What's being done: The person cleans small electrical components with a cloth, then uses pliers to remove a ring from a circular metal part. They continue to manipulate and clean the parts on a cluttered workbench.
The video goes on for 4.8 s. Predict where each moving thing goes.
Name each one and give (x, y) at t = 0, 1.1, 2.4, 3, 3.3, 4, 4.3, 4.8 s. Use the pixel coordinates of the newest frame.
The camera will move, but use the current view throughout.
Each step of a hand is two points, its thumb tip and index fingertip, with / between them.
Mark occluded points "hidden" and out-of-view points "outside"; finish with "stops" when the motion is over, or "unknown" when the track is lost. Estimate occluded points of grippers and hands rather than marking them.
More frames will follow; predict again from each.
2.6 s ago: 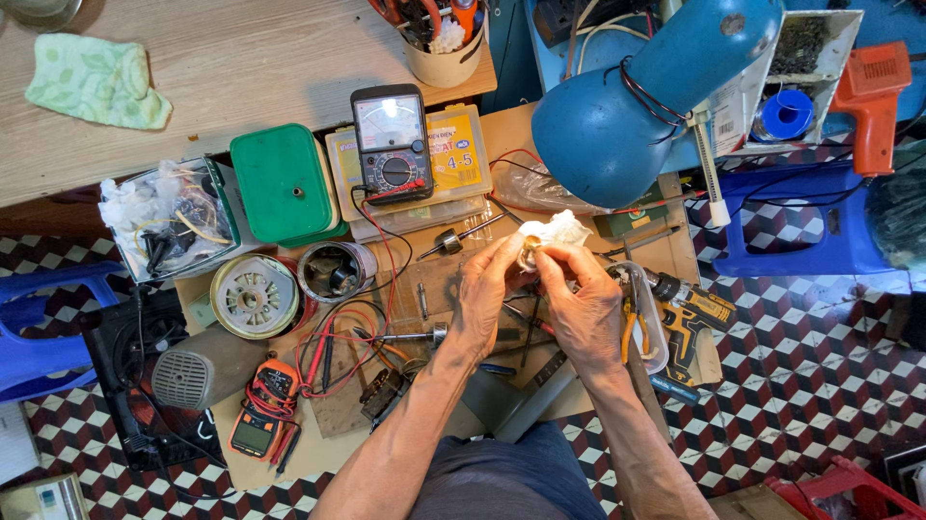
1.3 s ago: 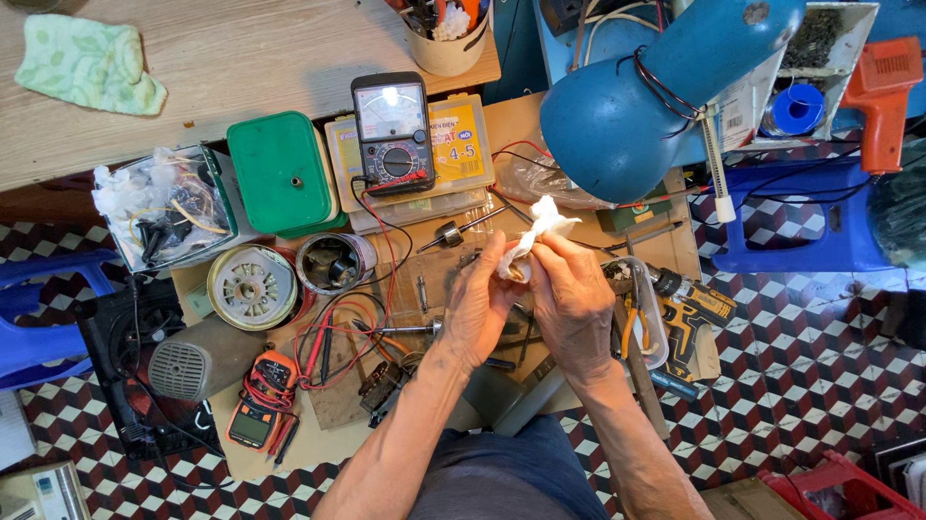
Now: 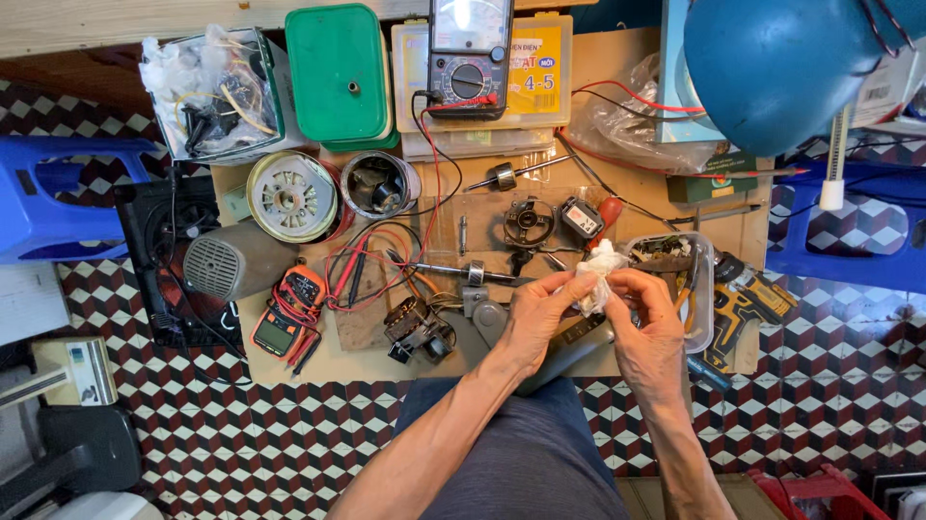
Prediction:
crumpled white cleaning tissue: (599, 273) (530, 315) (431, 243) stops
small flat metal ring: hidden (517, 336) (555, 270) (488, 200) (402, 200) (357, 109) (359, 108) hidden
red-and-black needle-nose pliers: (557, 264) (557, 264) (557, 264) (557, 264) (572, 268) (604, 301) (566, 315) (581, 318)
left hand: (583, 282)/(592, 278) (498, 343)/(517, 317) (547, 263)/(550, 261) (483, 203)/(482, 199) (394, 203)/(395, 199) (349, 109)/(347, 108) (351, 100)/(339, 96) (349, 80)/(337, 70)
right hand: (606, 296)/(612, 276) (527, 337)/(530, 319) (566, 270)/(568, 263) (590, 283)/(590, 276) (591, 284)/(594, 275) (616, 300)/(605, 272) (569, 326)/(558, 307) (580, 329)/(570, 312)

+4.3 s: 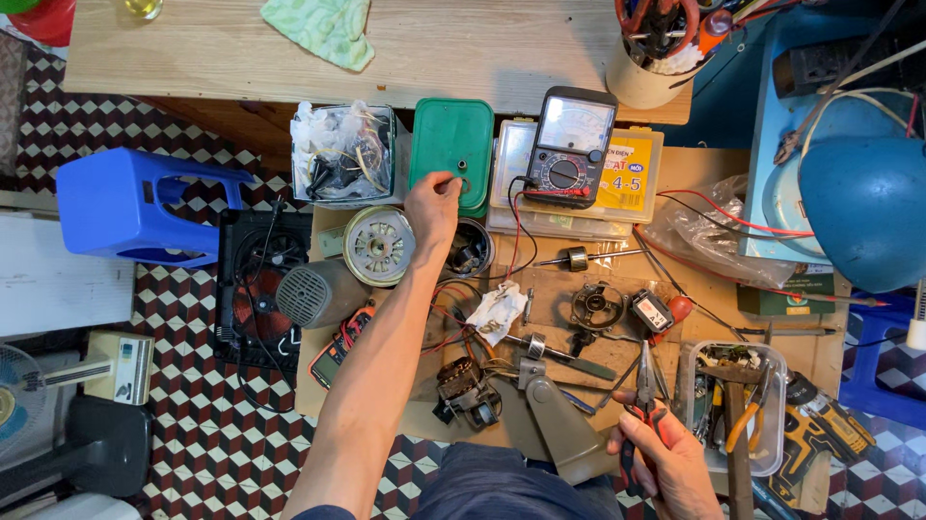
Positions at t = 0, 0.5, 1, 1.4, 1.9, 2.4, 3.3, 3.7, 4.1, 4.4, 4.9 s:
red-and-black needle-nose pliers: (644, 406) (656, 413) (654, 407) (659, 413) (658, 397) (676, 436) (664, 433) (662, 458) (626, 465) (616, 472) (630, 448)
circular metal motor end cover: (596, 305) (596, 305) (596, 305) (596, 305) (596, 305) (598, 305) (597, 327) (621, 347) (599, 349) (587, 352) (584, 336)
left hand: (458, 179)/(448, 174) (461, 163)/(452, 154) (458, 169)/(463, 158) (466, 174)/(458, 157) (554, 299)/(543, 267) (611, 314)/(585, 279) (579, 311)/(591, 314) (591, 328)/(616, 332) (553, 330)/(583, 335) (540, 334)/(584, 348) (545, 311)/(585, 324)
right hand: (633, 419)/(619, 398) (642, 424)/(629, 405) (639, 420)/(625, 403) (638, 431)/(636, 406) (643, 412)/(624, 420) (657, 440)/(635, 445) (652, 431)/(635, 435) (663, 449)/(647, 444) (636, 450)/(622, 443) (627, 456)/(615, 450) (628, 442)/(617, 438)

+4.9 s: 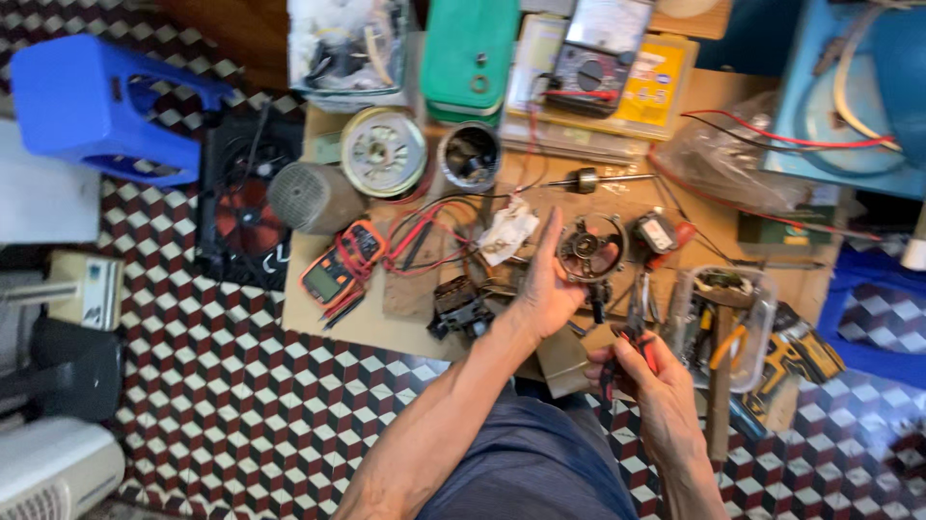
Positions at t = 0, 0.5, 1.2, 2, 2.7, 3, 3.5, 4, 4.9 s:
red-and-black needle-nose pliers: (634, 334) (692, 266) (684, 234) (681, 228) (668, 235) (665, 237) (670, 242) (677, 255) (674, 263)
circular metal motor end cover: (589, 247) (695, 192) (682, 180) (677, 182) (667, 186) (668, 188) (673, 193) (666, 209) (664, 193)
left hand: (555, 212)/(594, 230) (650, 146)/(697, 171) (649, 145)/(670, 162) (663, 152)/(653, 166) (650, 161)/(653, 172) (653, 163)/(650, 170) (661, 175)/(653, 178) (655, 192)/(649, 188) (629, 167)/(663, 175)
right hand: (626, 341)/(614, 340) (685, 274)/(666, 284) (683, 240)/(665, 259) (673, 233)/(661, 256) (663, 240)/(649, 261) (659, 240)/(643, 260) (659, 244)/(645, 268) (670, 255)/(659, 286) (671, 271)/(642, 286)

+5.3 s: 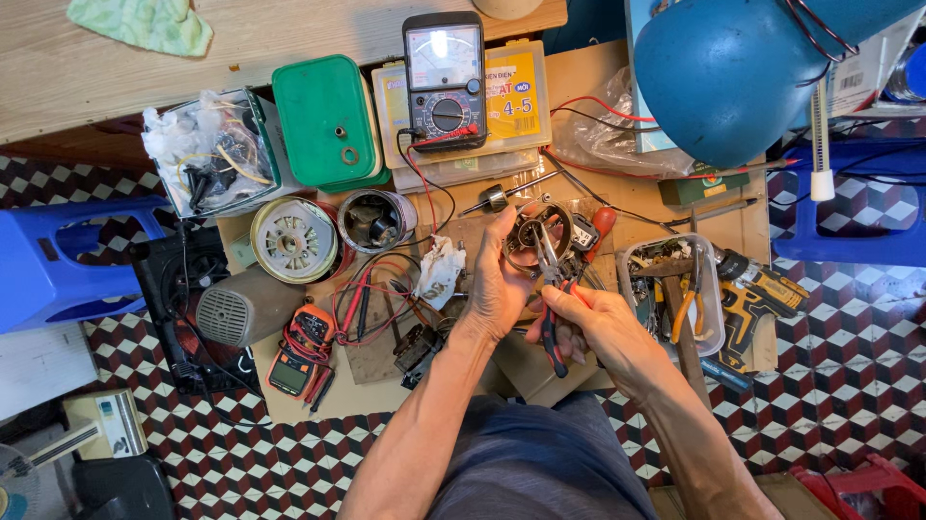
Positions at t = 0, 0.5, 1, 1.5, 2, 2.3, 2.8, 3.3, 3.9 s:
circular metal motor end cover: (537, 235) (536, 243) (534, 250) (529, 254) (529, 256) (530, 257) (532, 259) (534, 255) (529, 248)
left hand: (503, 216)/(536, 210) (514, 219)/(532, 211) (503, 217)/(530, 220) (497, 223)/(521, 231) (499, 225)/(526, 230) (501, 226)/(529, 232) (504, 226)/(532, 234) (507, 222)/(538, 232) (493, 216)/(535, 225)
right hand: (554, 290)/(537, 315) (566, 283)/(553, 310) (558, 287)/(553, 317) (557, 290)/(552, 324) (561, 294)/(554, 326) (561, 295)/(556, 330) (563, 296)/(560, 336) (565, 295)/(555, 327) (554, 296)/(541, 320)

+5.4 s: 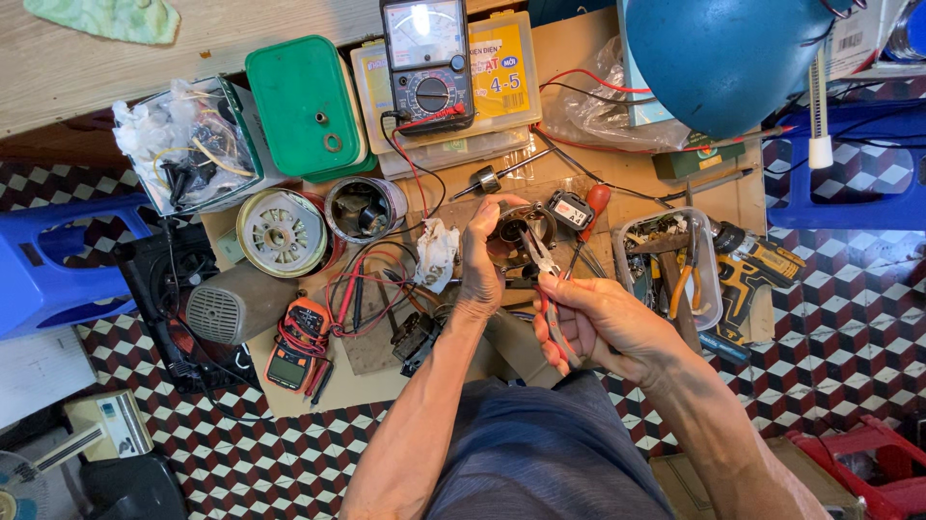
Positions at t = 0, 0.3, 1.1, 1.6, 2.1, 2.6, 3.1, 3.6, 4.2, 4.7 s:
red-and-black needle-nose pliers: (548, 270) (549, 271) (552, 272) (588, 264) (575, 300) (576, 278) (568, 246) (543, 242) (539, 238) (533, 239)
circular metal motor end cover: (519, 235) (519, 236) (522, 236) (564, 222) (570, 261) (569, 225) (525, 197) (512, 199) (514, 206) (511, 208)
left hand: (489, 211)/(519, 206) (489, 211)/(519, 206) (494, 211)/(523, 205) (556, 193)/(578, 177) (635, 178)/(639, 184) (548, 191)/(564, 199) (488, 146)/(540, 179) (478, 152)/(518, 174) (487, 162)/(520, 184) (487, 169)/(516, 193)
right hand: (551, 278)/(549, 309) (553, 280)/(551, 312) (556, 281)/(553, 311) (588, 278)/(572, 310) (566, 308)/(561, 328) (566, 286)/(560, 306) (564, 256)/(554, 275) (542, 250)/(538, 272) (540, 246)/(527, 271) (536, 248)/(518, 270)

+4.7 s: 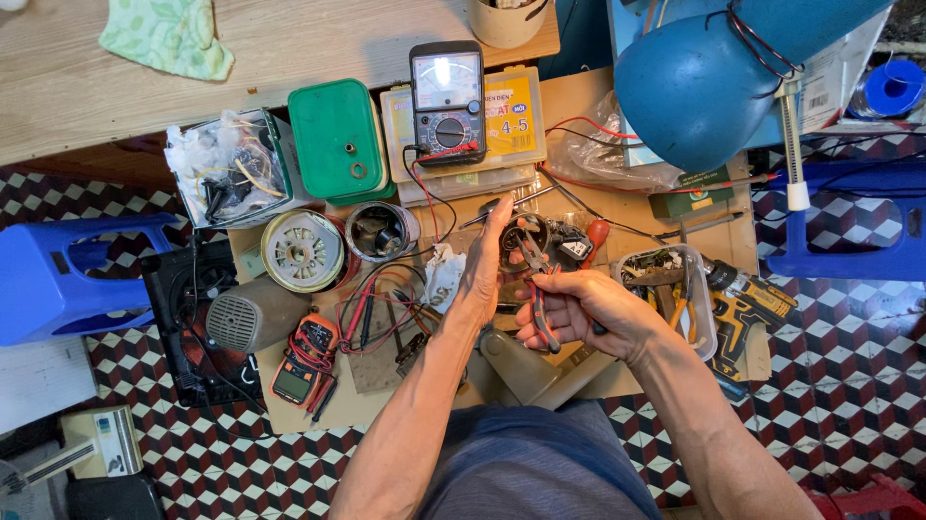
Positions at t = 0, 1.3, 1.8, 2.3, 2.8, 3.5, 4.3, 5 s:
red-and-black needle-nose pliers: (540, 267) (537, 270) (534, 275) (551, 262) (564, 243) (557, 242) (555, 250) (557, 253)
circular metal motor end cover: (521, 240) (517, 246) (517, 250) (536, 230) (552, 206) (542, 212) (532, 227) (530, 229)
left hand: (501, 203)/(526, 227) (500, 213)/(525, 228) (503, 217)/(525, 236) (515, 193)/(539, 214) (525, 164)/(556, 190) (521, 176)/(546, 202) (520, 187)/(540, 207) (519, 190)/(542, 216)
right hand: (543, 275)/(525, 296) (540, 270)/(534, 300) (541, 274)/(532, 302) (553, 265)/(535, 285) (568, 246)/(547, 265) (557, 245)/(547, 268) (552, 257)/(553, 283) (554, 260)/(556, 289)

